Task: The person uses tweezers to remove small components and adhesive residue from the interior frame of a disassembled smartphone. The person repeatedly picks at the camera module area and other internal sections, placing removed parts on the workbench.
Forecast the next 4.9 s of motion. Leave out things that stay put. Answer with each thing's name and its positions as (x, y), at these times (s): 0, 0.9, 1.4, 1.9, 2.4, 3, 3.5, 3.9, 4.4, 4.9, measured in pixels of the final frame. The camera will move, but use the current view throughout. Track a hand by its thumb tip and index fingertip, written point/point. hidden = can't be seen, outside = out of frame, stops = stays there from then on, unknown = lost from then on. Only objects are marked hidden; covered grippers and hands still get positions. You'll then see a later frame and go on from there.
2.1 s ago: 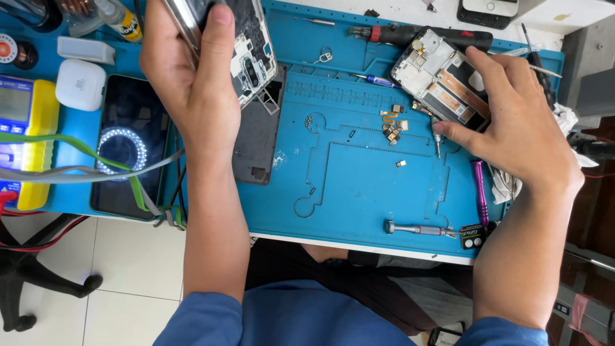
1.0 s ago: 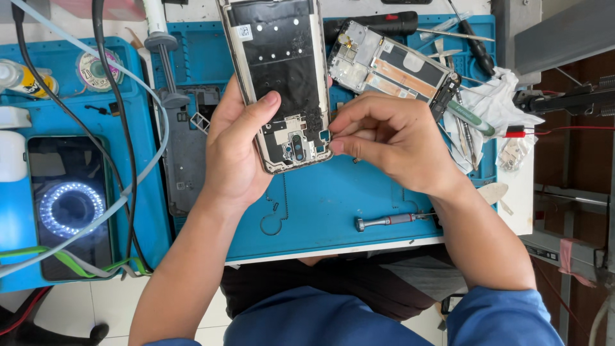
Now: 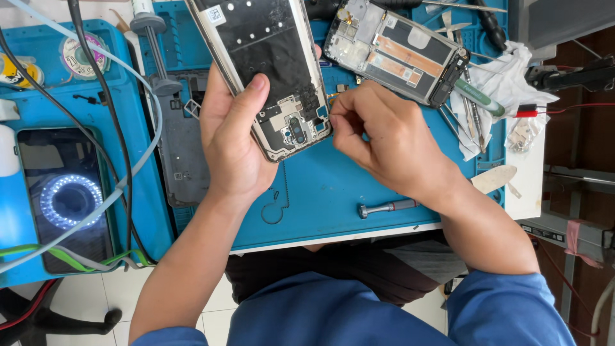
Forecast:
silver phone frame with rear camera lenses: (264, 58) (267, 66) (254, 58) (247, 55) (242, 51) (243, 53) (238, 42) (240, 45) (262, 46) (270, 56)
gray precision screwdriver: (394, 206) (394, 206) (394, 206) (446, 163) (433, 153) (440, 153) (443, 153) (443, 153) (443, 153) hidden
long metal tweezers: hidden hidden hidden hidden hidden hidden hidden (497, 42) (507, 40) (458, 97)
left hand: (263, 85)/(264, 43) (260, 83)/(260, 37) (248, 77)/(247, 30) (242, 74)/(241, 27) (239, 75)/(231, 22) (238, 76)/(233, 25) (238, 72)/(235, 21) (242, 74)/(238, 21) (300, 115)/(281, 32) (315, 130)/(308, 52)

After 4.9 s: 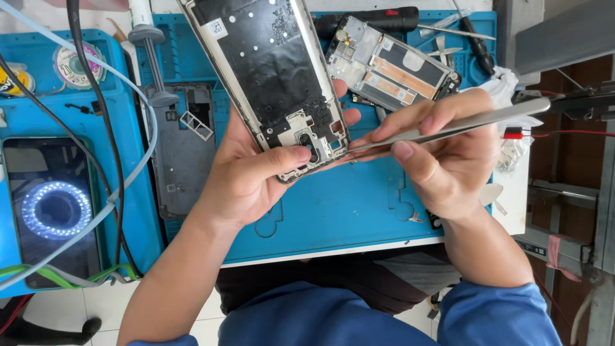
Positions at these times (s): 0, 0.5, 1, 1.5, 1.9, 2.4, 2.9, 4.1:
silver phone frame with rear camera lenses: (267, 79) (262, 79) (270, 81) (257, 82) (253, 83) (256, 87) (241, 87) (238, 90)
long metal tweezers: (447, 128) (433, 130) (413, 124) (430, 133) (432, 129) (413, 154) (402, 149) (410, 150)
left hand: (308, 153)/(304, 75) (312, 153)/(322, 92) (316, 151)/(326, 99) (313, 150)/(318, 91) (309, 149)/(315, 91) (296, 146)/(320, 104) (287, 137)/(318, 105) (288, 143)/(317, 102)
right hand: (404, 149)/(431, 133) (388, 151)/(415, 135) (373, 147)/(393, 134) (381, 149)/(409, 136) (388, 148)/(409, 135) (369, 173)/(397, 161) (363, 165)/(391, 151) (370, 168)/(396, 155)

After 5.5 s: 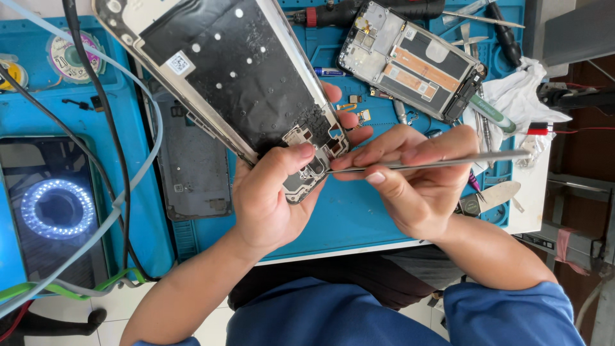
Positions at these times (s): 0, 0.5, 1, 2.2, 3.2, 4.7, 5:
silver phone frame with rear camera lenses: (235, 91) (235, 82) (278, 86) (319, 97) (321, 96) (333, 102) (319, 93)
long metal tweezers: (430, 163) (461, 137) (417, 154) (396, 165) (398, 164) (390, 166) (391, 161)
left hand: (309, 151)/(327, 104) (278, 138)/(312, 84) (242, 102)/(332, 84) (283, 99)/(355, 108) (287, 99)/(352, 107) (299, 100)/(361, 120) (279, 96)/(358, 112)
right hand: (379, 177)/(419, 162) (436, 161)/(459, 138) (412, 182)/(421, 161) (390, 183)/(355, 170) (377, 171)/(355, 173) (384, 180)/(345, 181) (389, 176)/(350, 172)

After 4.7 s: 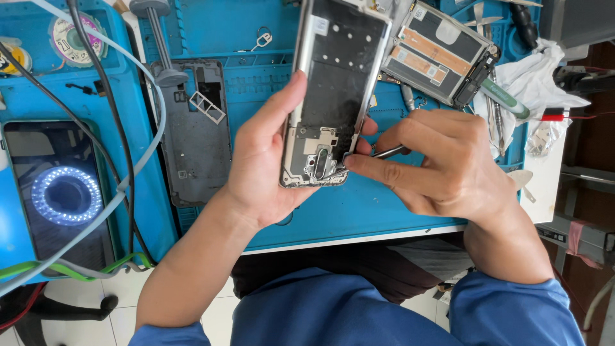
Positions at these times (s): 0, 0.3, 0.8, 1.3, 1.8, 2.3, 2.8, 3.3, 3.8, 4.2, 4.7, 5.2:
silver phone frame with rear camera lenses: (335, 85) (321, 74) (319, 77) (351, 86) (363, 89) (371, 96) (371, 98) (382, 153) (312, 113) (328, 154) (327, 165) (325, 166)
long metal tweezers: (394, 151) (396, 146) (401, 156) (478, 97) (492, 97) (505, 97) (518, 96) (487, 101) (439, 142) (437, 117) (416, 165) (411, 170)
left hand: (300, 82)/(365, 103) (280, 77)/(362, 94) (275, 81)/(363, 94) (275, 77)/(376, 107) (301, 85)/(382, 112) (299, 87)/(392, 121) (302, 89)/(394, 124) (345, 121)/(401, 155) (305, 105)/(317, 58) (356, 142)/(352, 114) (361, 157)/(355, 124) (361, 152)/(351, 124)
right hand: (388, 165)/(348, 167) (393, 161)/(353, 157) (392, 170)/(368, 168) (457, 109)/(458, 92) (466, 101)/(460, 99) outside/(530, 50) (553, 42)/(537, 56) (436, 118)/(458, 63) (401, 164)/(425, 150) (431, 145)/(416, 116) (402, 170)/(385, 158) (388, 168)/(377, 154)

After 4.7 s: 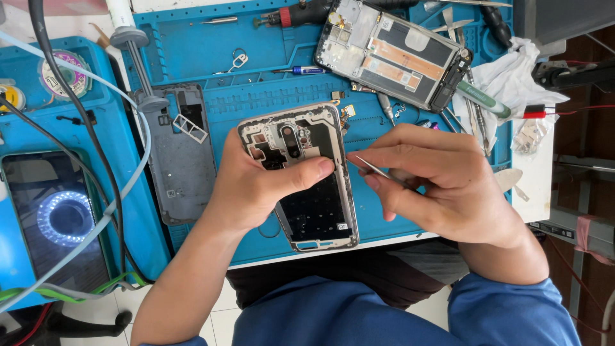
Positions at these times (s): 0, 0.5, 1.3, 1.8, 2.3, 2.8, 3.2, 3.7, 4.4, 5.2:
silver phone frame with rear camera lenses: (301, 181) (299, 180) (291, 160) (294, 157) (290, 161) (293, 161) (284, 161) (290, 162) (297, 162) (303, 167)
long metal tweezers: (386, 175) (383, 180) (362, 157) (349, 151) (346, 152) stops
left hand: (331, 171)/(326, 138) (332, 165)/(323, 138) (317, 152)/(317, 120) (318, 149)/(319, 126) (317, 147)/(321, 134) (317, 146)/(318, 139) (313, 153)/(319, 132) (318, 153)/(321, 140) (323, 153)/(319, 143) (329, 160)/(326, 152)
right hand: (373, 181)/(356, 170) (362, 179)/(349, 167) (372, 173)/(352, 144) (362, 169)/(346, 141) (357, 166)/(341, 143) (361, 159)/(341, 145) (359, 161)/(344, 143) (358, 161)/(342, 146) (355, 158)/(338, 137) (355, 158)/(341, 138)

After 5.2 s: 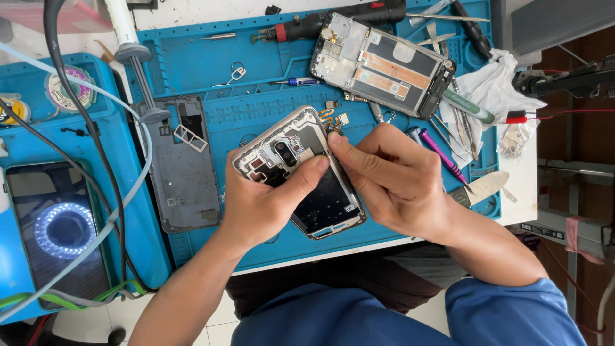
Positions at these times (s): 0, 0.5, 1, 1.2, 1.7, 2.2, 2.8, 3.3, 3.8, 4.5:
silver phone frame with rear camera lenses: (301, 173) (307, 174) (301, 166) (303, 169) (302, 175) (318, 182) (304, 173) (309, 176) (307, 175) (294, 157)
long metal tweezers: (340, 160) (360, 145) (347, 153) (345, 156) (341, 161) (374, 138) (377, 134) (534, 35) (516, 46) (341, 145)
left hand: (325, 166)/(322, 158) (329, 162)/(332, 138) (325, 159)/(327, 130) (328, 162)/(329, 134) (328, 167)/(327, 151) (345, 172)/(345, 150) (330, 164)/(332, 144) (333, 167)/(336, 147) (331, 165)/(335, 145) (312, 151)/(316, 115)
right hand: (350, 164)/(336, 144) (361, 156)/(351, 130) (351, 162)/(342, 141) (351, 161)/(341, 142) (350, 168)/(339, 146) (370, 146)/(363, 123) (371, 142)/(370, 147) (510, 11)/(508, 55) (488, 51)/(495, 31) (351, 157)/(339, 137)

